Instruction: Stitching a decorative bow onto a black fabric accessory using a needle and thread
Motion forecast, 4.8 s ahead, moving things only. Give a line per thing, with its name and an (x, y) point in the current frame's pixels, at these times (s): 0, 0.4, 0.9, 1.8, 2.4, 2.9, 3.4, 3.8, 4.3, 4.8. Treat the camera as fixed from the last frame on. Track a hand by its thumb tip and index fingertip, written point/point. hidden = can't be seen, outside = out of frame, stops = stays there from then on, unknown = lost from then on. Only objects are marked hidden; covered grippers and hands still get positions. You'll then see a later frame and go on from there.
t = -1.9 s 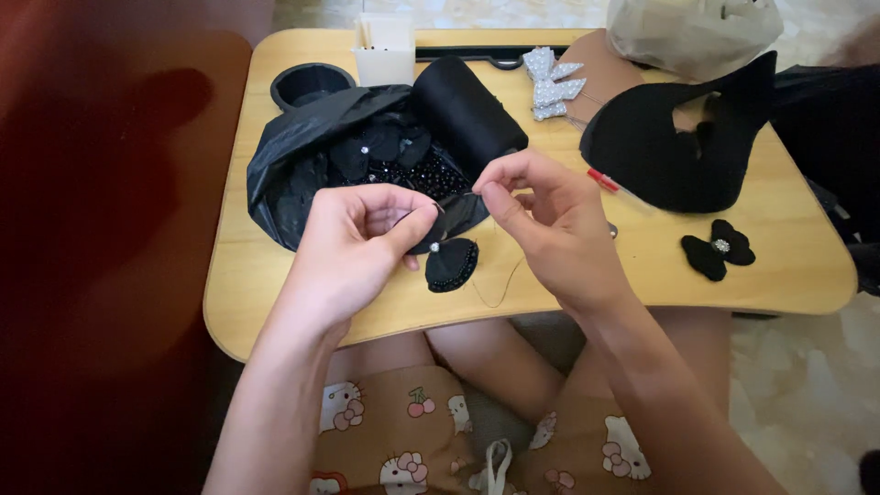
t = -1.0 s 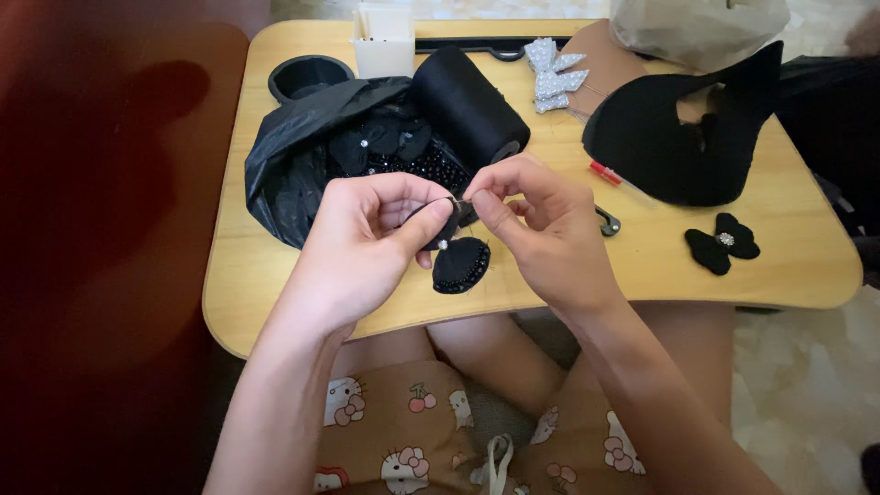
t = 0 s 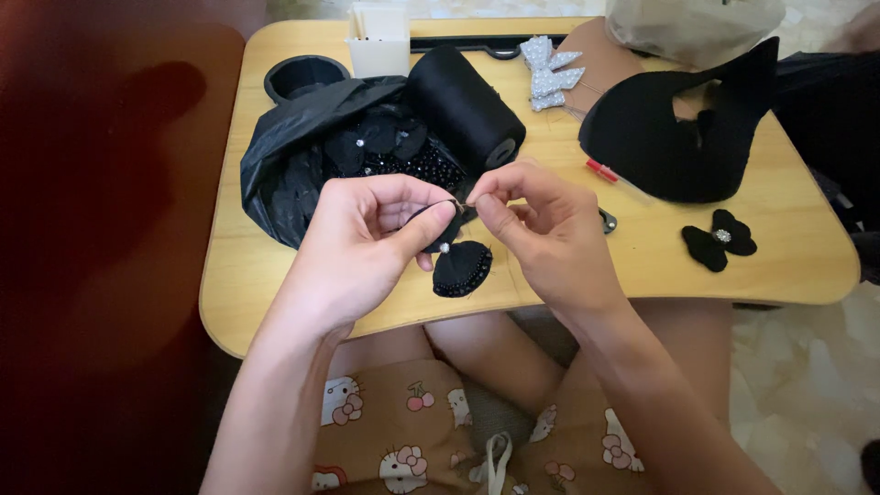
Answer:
right hand: (480, 211)/(477, 205) (478, 213)/(473, 204) (477, 218)/(468, 209) (483, 213)/(476, 207) (484, 214)/(476, 203) (486, 216)/(480, 207) (482, 218)/(475, 211) (481, 220)/(471, 201) (478, 212)/(463, 211) (479, 216)/(459, 221)

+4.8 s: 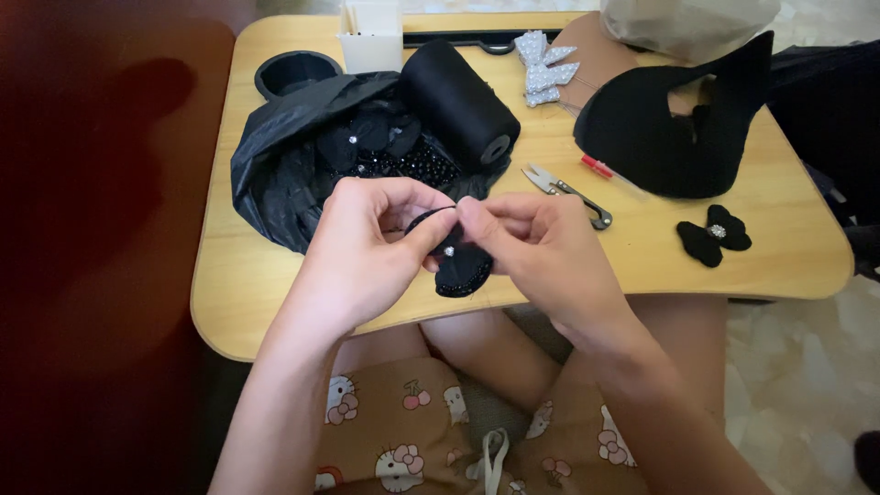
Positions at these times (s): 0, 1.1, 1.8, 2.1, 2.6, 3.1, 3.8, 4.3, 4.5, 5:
black fabric bow with beaded edge: (450, 253) (422, 157) (360, 199) (374, 190) (522, 221) (523, 232) (490, 250) (476, 250) (441, 238) (361, 216)
sewing needle with black thread: (455, 206) hidden hidden hidden hidden (545, 208) (501, 210) hidden hidden hidden
left hand: (447, 223)/(456, 225) (440, 137)/(434, 140) (371, 183)/(374, 184) (387, 175)/(385, 178) (539, 206)/(537, 202) (525, 202)/(528, 203) (487, 224)/(497, 217) (464, 230)/(466, 239) (423, 212)/(425, 215) (349, 195)/(350, 198)
right hand: (467, 216)/(449, 221) (607, 160)/(613, 140) (587, 183)/(586, 169) (585, 185)/(582, 176) (575, 192)/(568, 173) (570, 214)/(550, 209) (502, 216)/(503, 201) (562, 141)/(556, 150) (665, 134)/(656, 148) (773, 130)/(741, 152)

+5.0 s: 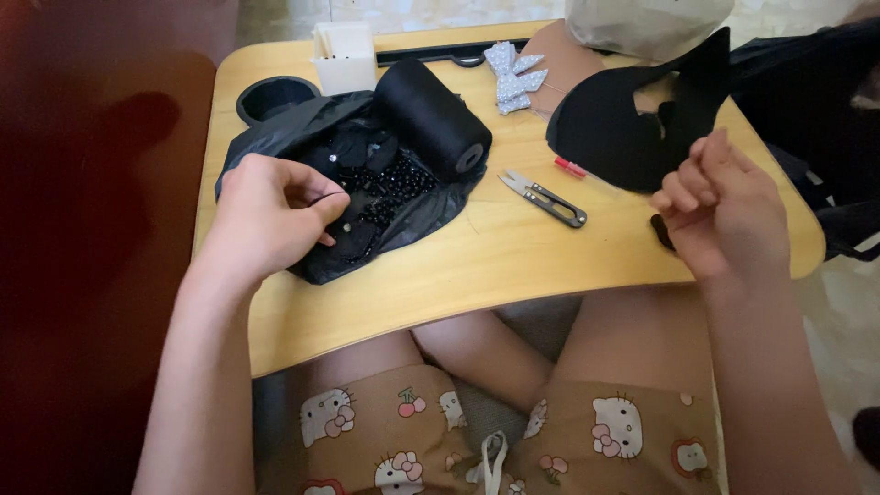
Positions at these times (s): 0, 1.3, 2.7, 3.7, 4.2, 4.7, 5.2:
black fabric bow with beaded edge: (346, 228) (475, 253) (475, 234) stops
sewing needle with black thread: hidden hidden (377, 168) (395, 238) (399, 233) (401, 232) (411, 232)
left hand: (334, 209)/(336, 212) (359, 231)/(347, 237) (399, 248)/(376, 233) (401, 259)/(402, 261) (399, 263)/(399, 263) (409, 268)/(401, 265) (414, 278)/(413, 252)
right hand: (729, 130)/(702, 152) (507, 179)/(495, 179) (389, 178)/(380, 176) (417, 245)/(408, 248) (421, 241)/(411, 240) (417, 241)/(403, 226) (433, 242)/(426, 236)

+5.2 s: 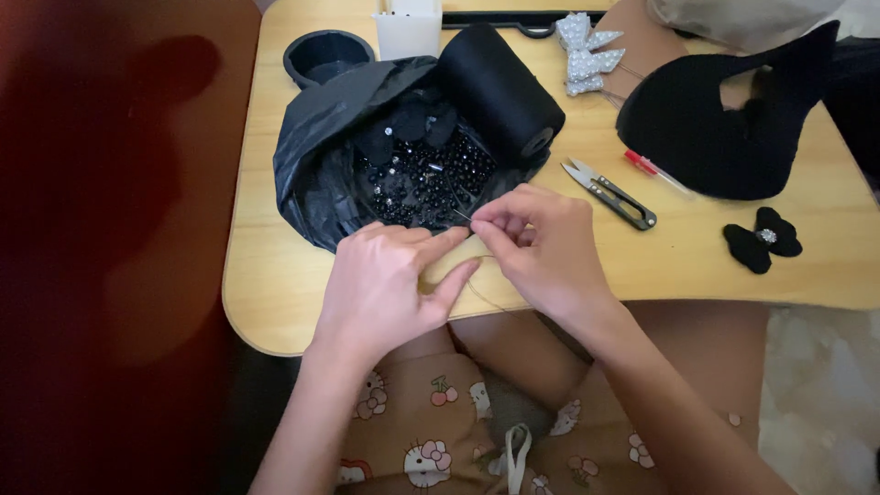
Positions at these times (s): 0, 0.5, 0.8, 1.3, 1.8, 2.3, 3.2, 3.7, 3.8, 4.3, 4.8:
right hand: (485, 229)/(479, 222) (487, 232)/(480, 227) (487, 231)/(479, 227) (485, 233)/(478, 228) (483, 234)/(476, 229) (480, 220)/(461, 203) (482, 242)/(473, 245) stops

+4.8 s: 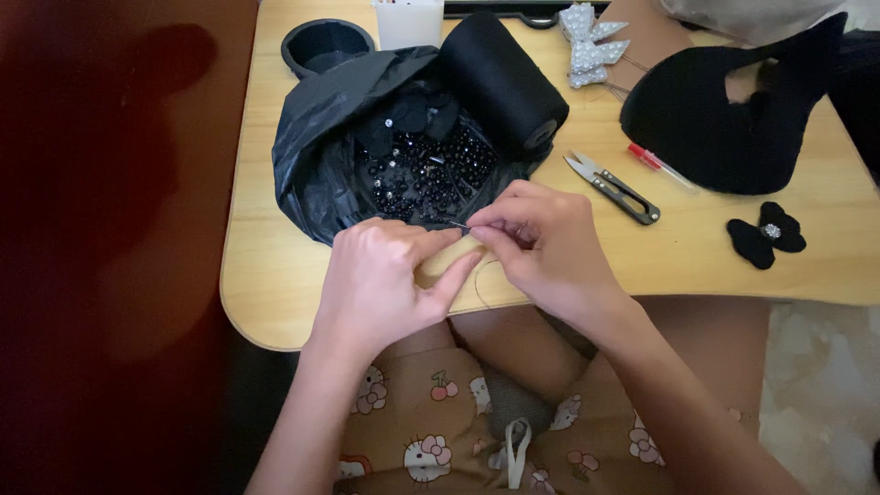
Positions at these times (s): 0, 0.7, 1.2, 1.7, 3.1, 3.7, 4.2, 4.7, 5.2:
sewing needle with black thread: (458, 224) (456, 223) (452, 226) (453, 223) (451, 226) (448, 214) (477, 171) (553, 157) (575, 160)
left hand: (468, 264)/(461, 246) (470, 263)/(459, 244) (469, 266)/(461, 249) (469, 266)/(461, 246) (467, 264)/(459, 247) (465, 268)/(452, 248) (455, 221)/(445, 184) (553, 126)/(556, 113) (579, 134)/(596, 128)
right hand: (482, 234)/(473, 234) (481, 232)/(471, 232) (480, 235)/(468, 233) (479, 232)/(467, 230) (477, 232)/(465, 230) (468, 219)/(462, 207) (514, 180)/(495, 159) (561, 166)/(552, 157) (580, 158)/(592, 161)

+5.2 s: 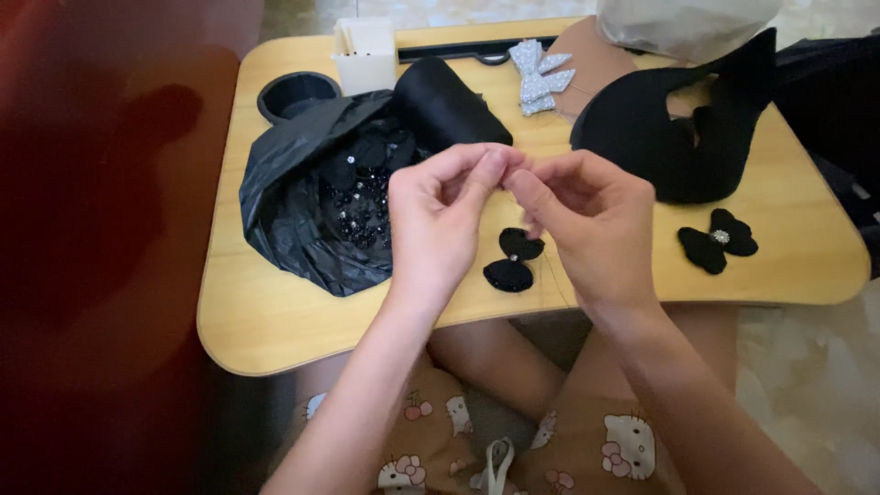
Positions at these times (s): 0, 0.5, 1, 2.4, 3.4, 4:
black fabric bow with beaded edge: (514, 258) (514, 258) (514, 258) hidden (455, 237) (480, 240)
sewing needle with black thread: (506, 179) (540, 189) (643, 161) hidden hidden hidden
left hand: (505, 155)/(519, 149) (534, 199)/(533, 213) (441, 173)/(459, 173) (493, 223)/(502, 239) (476, 214)/(487, 213) (487, 222)/(489, 218)
right hand: (512, 177)/(525, 179) (549, 183)/(544, 198) (683, 147)/(675, 162) (494, 174)/(481, 219) (500, 200)/(500, 225) (510, 192)/(504, 208)

